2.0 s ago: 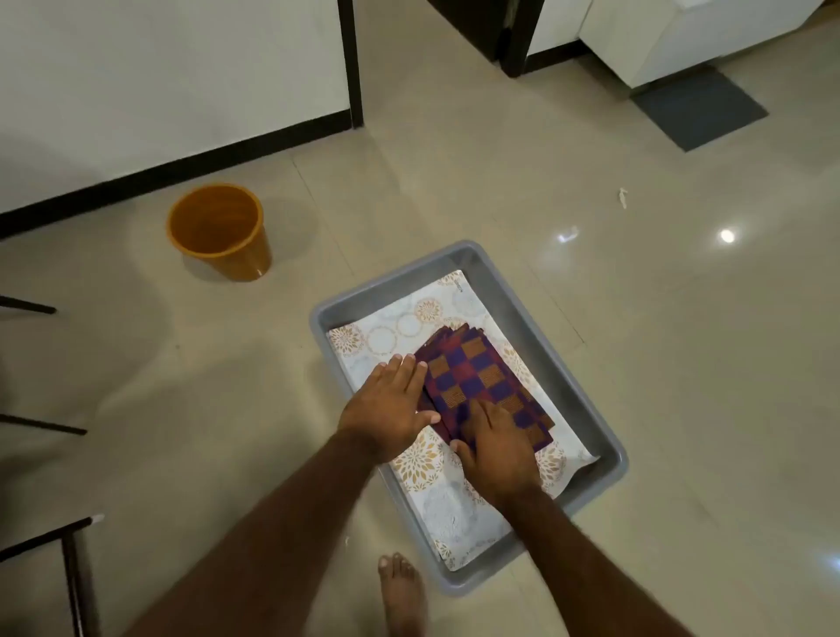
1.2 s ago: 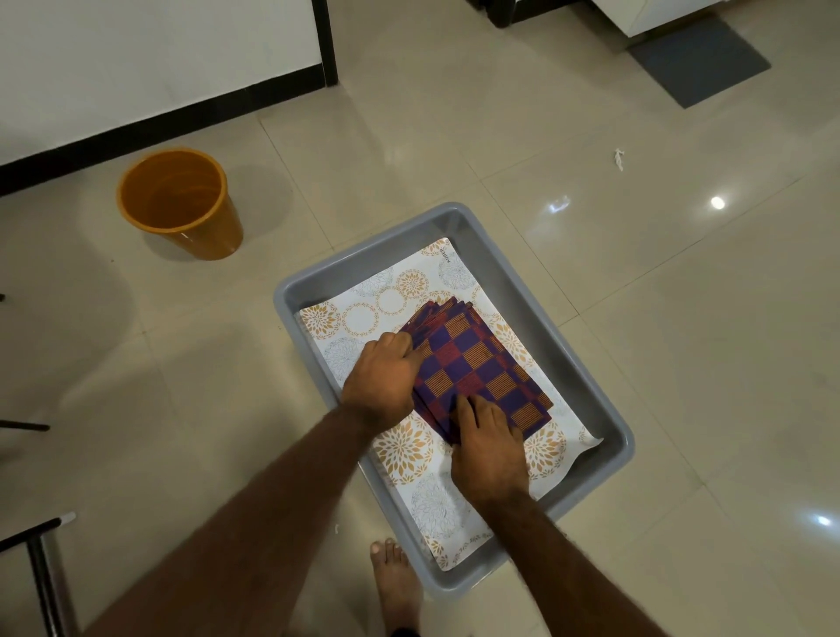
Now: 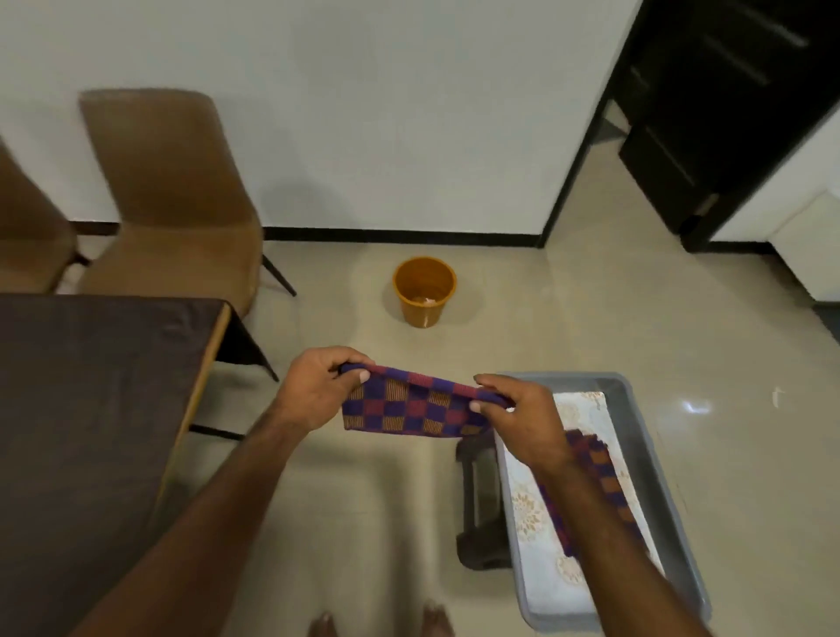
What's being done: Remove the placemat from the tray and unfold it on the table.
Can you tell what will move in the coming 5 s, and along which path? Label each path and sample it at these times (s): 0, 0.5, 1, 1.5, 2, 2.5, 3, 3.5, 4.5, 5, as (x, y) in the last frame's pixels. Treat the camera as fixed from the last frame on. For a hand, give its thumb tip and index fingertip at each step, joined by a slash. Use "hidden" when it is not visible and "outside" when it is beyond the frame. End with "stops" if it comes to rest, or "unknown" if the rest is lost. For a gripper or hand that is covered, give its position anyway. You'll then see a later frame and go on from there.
purple and orange checkered placemat: (415, 403) outside outside outside outside outside outside outside outside outside
left hand: (361, 373)/(372, 370) outside outside outside outside outside outside outside outside outside
right hand: (475, 406)/(475, 382) (11, 362)/(70, 308) outside outside outside outside outside outside/(1, 500) outside outside

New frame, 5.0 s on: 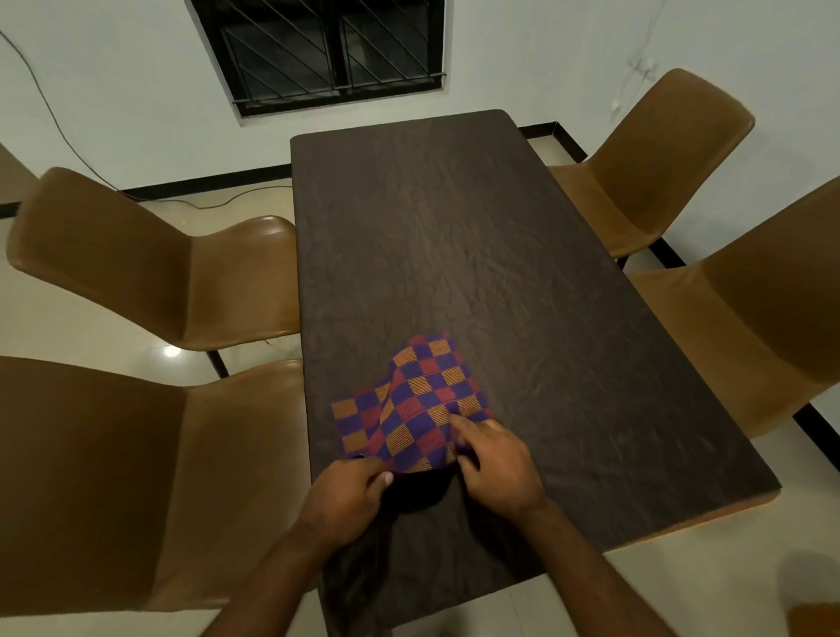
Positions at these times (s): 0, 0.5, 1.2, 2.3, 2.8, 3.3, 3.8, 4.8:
purple and orange checkered placemat: (413, 406) (411, 425) (415, 414) (404, 364) (411, 394) (415, 407) (414, 406) (385, 352)
left hand: (386, 470)/(390, 484) (387, 496)/(386, 501) (336, 332)/(337, 332) (392, 477)/(393, 468) (395, 531)/(396, 511) (388, 541)/(391, 518) (402, 548)/(391, 541) outside
right hand: (454, 459)/(452, 413) (482, 479)/(465, 438) (473, 303)/(460, 295) (502, 437)/(483, 416) (511, 490)/(497, 482) (506, 517)/(496, 502) (506, 521)/(498, 501) outside

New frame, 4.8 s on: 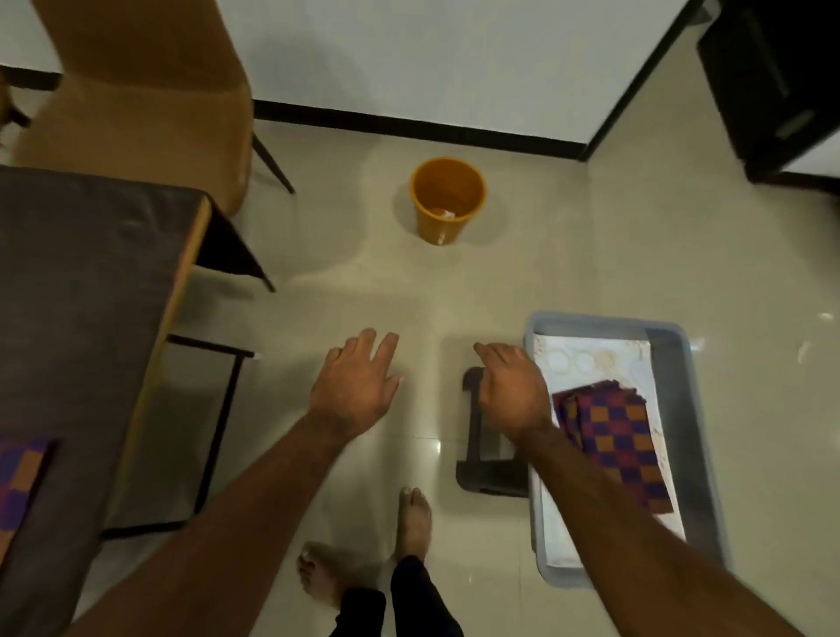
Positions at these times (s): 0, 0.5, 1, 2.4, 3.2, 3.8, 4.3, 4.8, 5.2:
purple and orange checkered placemat: (617, 440) (617, 440) (627, 443) outside hidden outside outside outside outside
left hand: (396, 380)/(388, 339) (551, 409)/(558, 377) (581, 431)/(591, 414) outside unknown
right hand: (490, 374)/(479, 344) (595, 438)/(605, 419) (591, 469)/(606, 450) (25, 238)/(36, 133) outside outside outside outside outside

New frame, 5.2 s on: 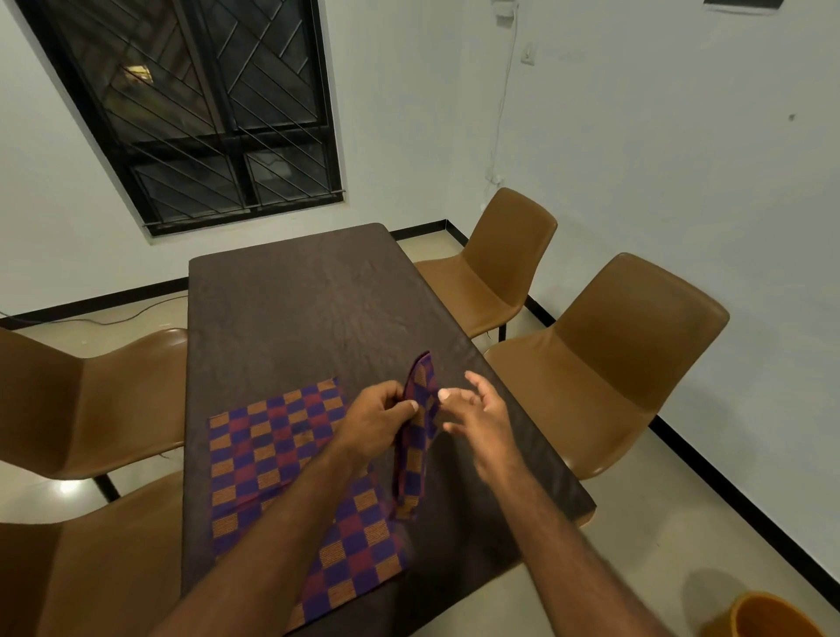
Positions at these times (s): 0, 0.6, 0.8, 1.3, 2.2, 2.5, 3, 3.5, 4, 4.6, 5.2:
purple and orange checkered placemat: (416, 436) (448, 414) (456, 413) (461, 471) (459, 458) (463, 464) (466, 479) (434, 393) (424, 272) (431, 396) (451, 420)
left hand: (414, 403)/(417, 406) (423, 367)/(426, 363) (416, 369)/(420, 363) (402, 479)/(391, 473) (467, 519)/(464, 519) (459, 501)/(458, 503) (447, 495)/(440, 483) (371, 304)/(362, 308) (386, 266)/(382, 270) (440, 491)/(437, 470) (469, 531)/(467, 511)
right hand: (439, 394)/(465, 372) (468, 482)/(481, 439) (522, 433)/(523, 410) (518, 480)/(505, 463) (479, 510)/(476, 475) (497, 493)/(485, 465) (525, 459)/(511, 444) (470, 284)/(457, 282) (500, 234)/(486, 231) (514, 437)/(504, 433) (554, 471)/(545, 464)

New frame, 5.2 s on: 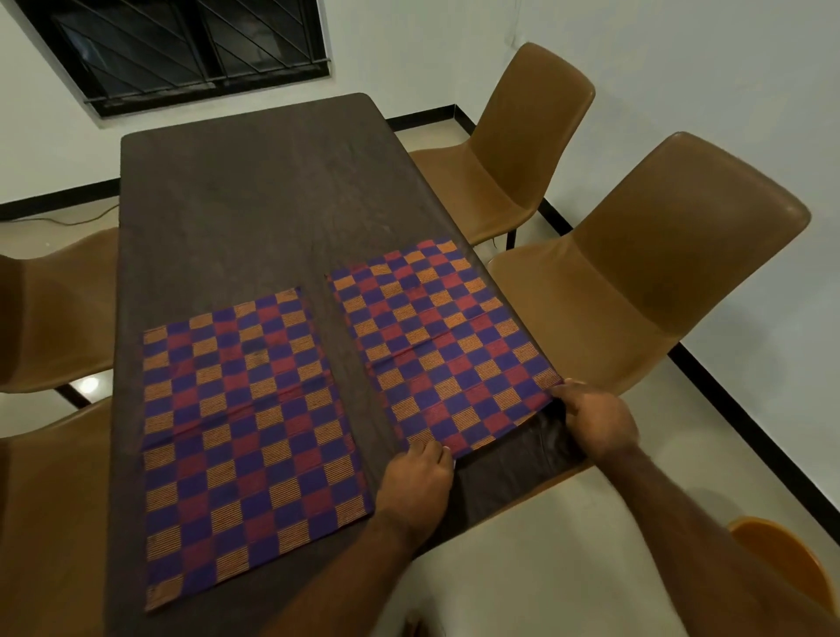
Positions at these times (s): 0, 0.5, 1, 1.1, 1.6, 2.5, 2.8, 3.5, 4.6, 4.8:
left hand: (449, 472)/(450, 448) (455, 487)/(449, 464) (445, 491)/(446, 474) (444, 492)/(446, 474) (439, 499)/(439, 483) (485, 535)/(481, 466) outside/(652, 604) outside outside outside
right hand: (560, 406)/(549, 397) (560, 429)/(552, 414) (550, 439)/(548, 407) (548, 436)/(547, 408) (552, 436)/(552, 414) (570, 577)/(578, 529) outside outside outside outside

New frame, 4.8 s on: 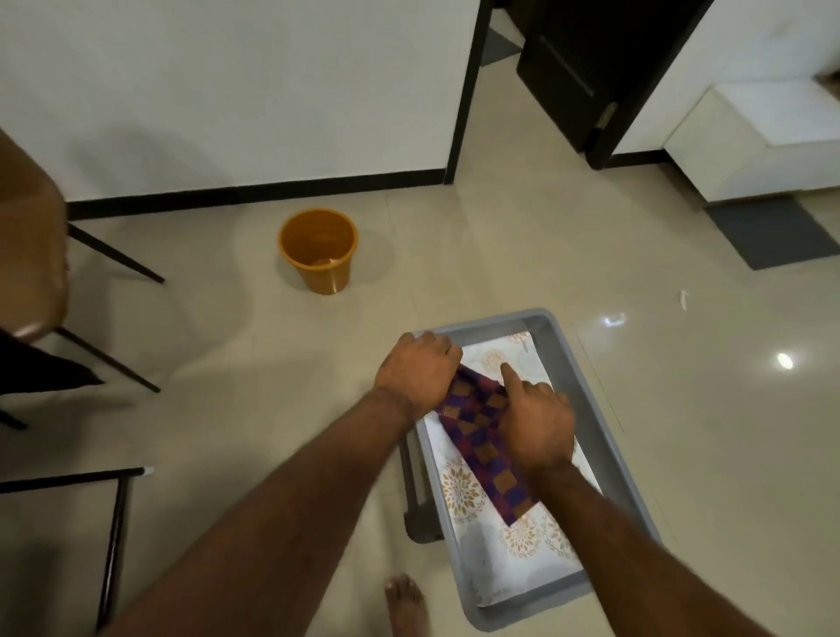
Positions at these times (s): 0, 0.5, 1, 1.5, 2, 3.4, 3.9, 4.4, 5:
purple and orange checkered placemat: (483, 436) (22, 312) hidden hidden hidden hidden hidden hidden hidden
left hand: (440, 366)/(443, 358) outside unknown
right hand: (504, 416)/(509, 376) (101, 242)/(72, 165) unknown

